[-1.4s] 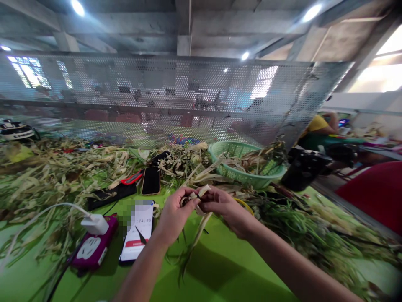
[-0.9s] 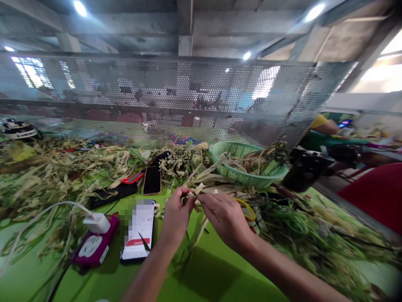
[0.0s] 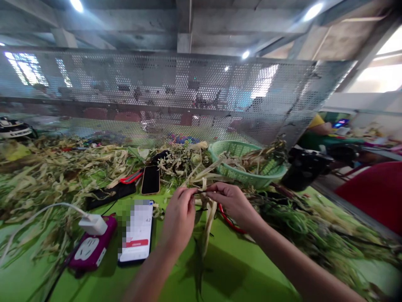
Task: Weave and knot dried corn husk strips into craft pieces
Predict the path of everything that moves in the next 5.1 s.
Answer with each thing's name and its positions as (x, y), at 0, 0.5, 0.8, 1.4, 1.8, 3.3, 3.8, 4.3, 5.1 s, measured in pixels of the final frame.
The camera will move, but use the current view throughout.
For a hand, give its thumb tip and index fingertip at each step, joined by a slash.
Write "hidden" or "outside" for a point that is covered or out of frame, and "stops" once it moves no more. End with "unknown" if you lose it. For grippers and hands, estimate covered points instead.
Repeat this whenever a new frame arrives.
knotted corn husk strips: (209, 210) (207, 212) (207, 216) (208, 220) (207, 225) (206, 226) (205, 222) (208, 222) (208, 218)
left hand: (191, 200)/(199, 190) (196, 197)/(198, 194) (199, 199)/(203, 201) (197, 204)/(195, 202) (201, 208)/(201, 205) (194, 208)/(197, 202) (193, 203)/(202, 201) (194, 202)/(201, 201) (191, 200)/(191, 200)
right hand: (207, 193)/(205, 195) (201, 198)/(201, 200) (199, 199)/(201, 206) (203, 201)/(205, 205) (198, 208)/(201, 212) (204, 209)/(197, 202) (200, 202)/(197, 200) (203, 204)/(198, 202) (206, 198)/(206, 197)

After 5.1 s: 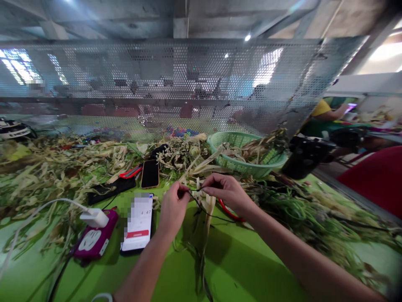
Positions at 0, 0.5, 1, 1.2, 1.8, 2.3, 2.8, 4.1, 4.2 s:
left hand: (190, 192)/(190, 191) (195, 187)/(192, 190) (194, 193)/(191, 191) (197, 196)/(196, 195) (201, 196)/(195, 195) (198, 191)/(193, 192) (196, 198)/(196, 193) (200, 195)/(193, 189) (200, 195)/(194, 190)
right hand: (204, 189)/(204, 188) (204, 188)/(205, 188) (203, 190)/(202, 191) (203, 190)/(202, 191) (202, 193)/(201, 195) stops

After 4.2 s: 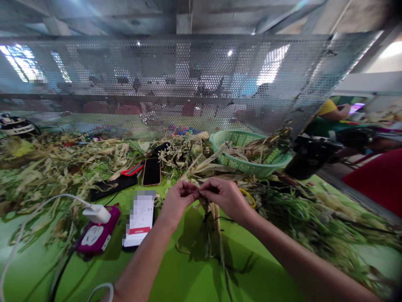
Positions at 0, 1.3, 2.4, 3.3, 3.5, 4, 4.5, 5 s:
left hand: (202, 193)/(195, 189) (191, 194)/(195, 193) (195, 192)/(193, 200) (191, 185)/(191, 192) (190, 183)/(190, 191) (196, 186)/(195, 185) (197, 191)/(194, 190) (191, 184)/(193, 185)
right hand: (202, 191)/(200, 193) (208, 187)/(205, 186) (208, 186)/(206, 185) (200, 191)/(199, 193) (198, 192)/(199, 192) (194, 195)/(197, 188) (200, 201)/(202, 200) (198, 191)/(200, 194)

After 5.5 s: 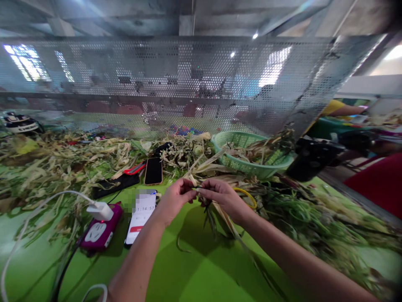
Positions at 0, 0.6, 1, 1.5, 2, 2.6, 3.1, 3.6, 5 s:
knotted corn husk strips: (213, 208) (212, 206) (213, 203) (211, 202) (211, 196) (211, 196) (211, 198) (214, 196) (210, 205)
red and yellow scissors: (245, 199) (245, 199) (245, 199) (245, 199) (245, 199) (245, 199) (245, 199) (245, 199) (247, 189)
left hand: (199, 190)/(196, 187) (199, 197)/(202, 195) (195, 186)/(193, 183) (203, 190)/(198, 179) (196, 188)/(199, 182) (200, 191)/(202, 187) (198, 186)/(198, 188) (201, 189)/(200, 188) (196, 188)/(194, 188)
right hand: (199, 191)/(201, 192) (205, 191)/(207, 191) (205, 182)/(209, 186) (205, 186)/(198, 178) (206, 182)/(205, 178) (208, 182)/(209, 185) (204, 185)/(205, 182) (211, 177)/(208, 176) (248, 197)/(245, 177)

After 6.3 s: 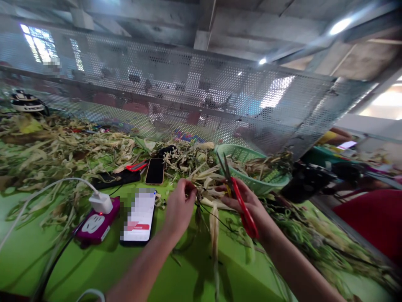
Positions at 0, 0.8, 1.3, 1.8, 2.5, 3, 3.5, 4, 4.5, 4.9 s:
knotted corn husk strips: (211, 206) (211, 206) (210, 210) (214, 212) (216, 217) (216, 213) (220, 217) (213, 216) (212, 210) (224, 217)
red and yellow scissors: (236, 195) (229, 186) (247, 221) (236, 219) (231, 214) (240, 207) (228, 200) (268, 186) (265, 193) (287, 198)
left hand: (194, 189)/(194, 189) (197, 191)/(195, 192) (196, 189)/(195, 191) (200, 192)/(198, 192) (204, 196)/(202, 197) (200, 191)/(198, 192) (213, 196)/(207, 197) (205, 202)/(199, 201) (196, 201)/(198, 190) (211, 203)/(209, 173)
right hand: (222, 196)/(223, 181) (216, 191)/(224, 176) (241, 225)/(230, 224) (226, 217)/(225, 227) (220, 213)/(216, 219) (232, 205)/(225, 208) (215, 211)/(214, 195) (251, 187)/(256, 177) (255, 196)/(255, 184) (261, 196)/(258, 185)

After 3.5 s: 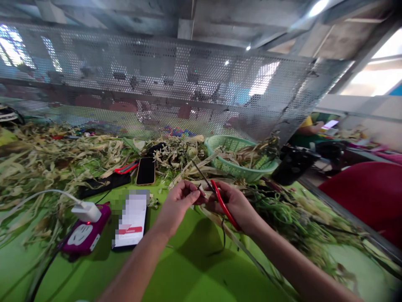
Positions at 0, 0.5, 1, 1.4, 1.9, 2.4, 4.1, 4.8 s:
knotted corn husk strips: (210, 210) (206, 208) (205, 203) (216, 209) (244, 227) (232, 210) (220, 202) (206, 193)
red and yellow scissors: (216, 192) (254, 173) (250, 179) (260, 180) (259, 189) (260, 184) hidden (234, 192)
left hand: (202, 190)/(196, 191) (197, 196)/(191, 195) (189, 196)/(190, 185) (202, 197)/(198, 167) (229, 210)/(238, 181) (242, 201)/(236, 196) (226, 200)/(221, 198) (204, 178)/(201, 184)
right hand: (206, 204)/(205, 188) (239, 176)/(244, 166) (245, 184)/(244, 172) (249, 184)/(246, 173) (247, 200)/(246, 182) (249, 188)/(248, 175) unknown

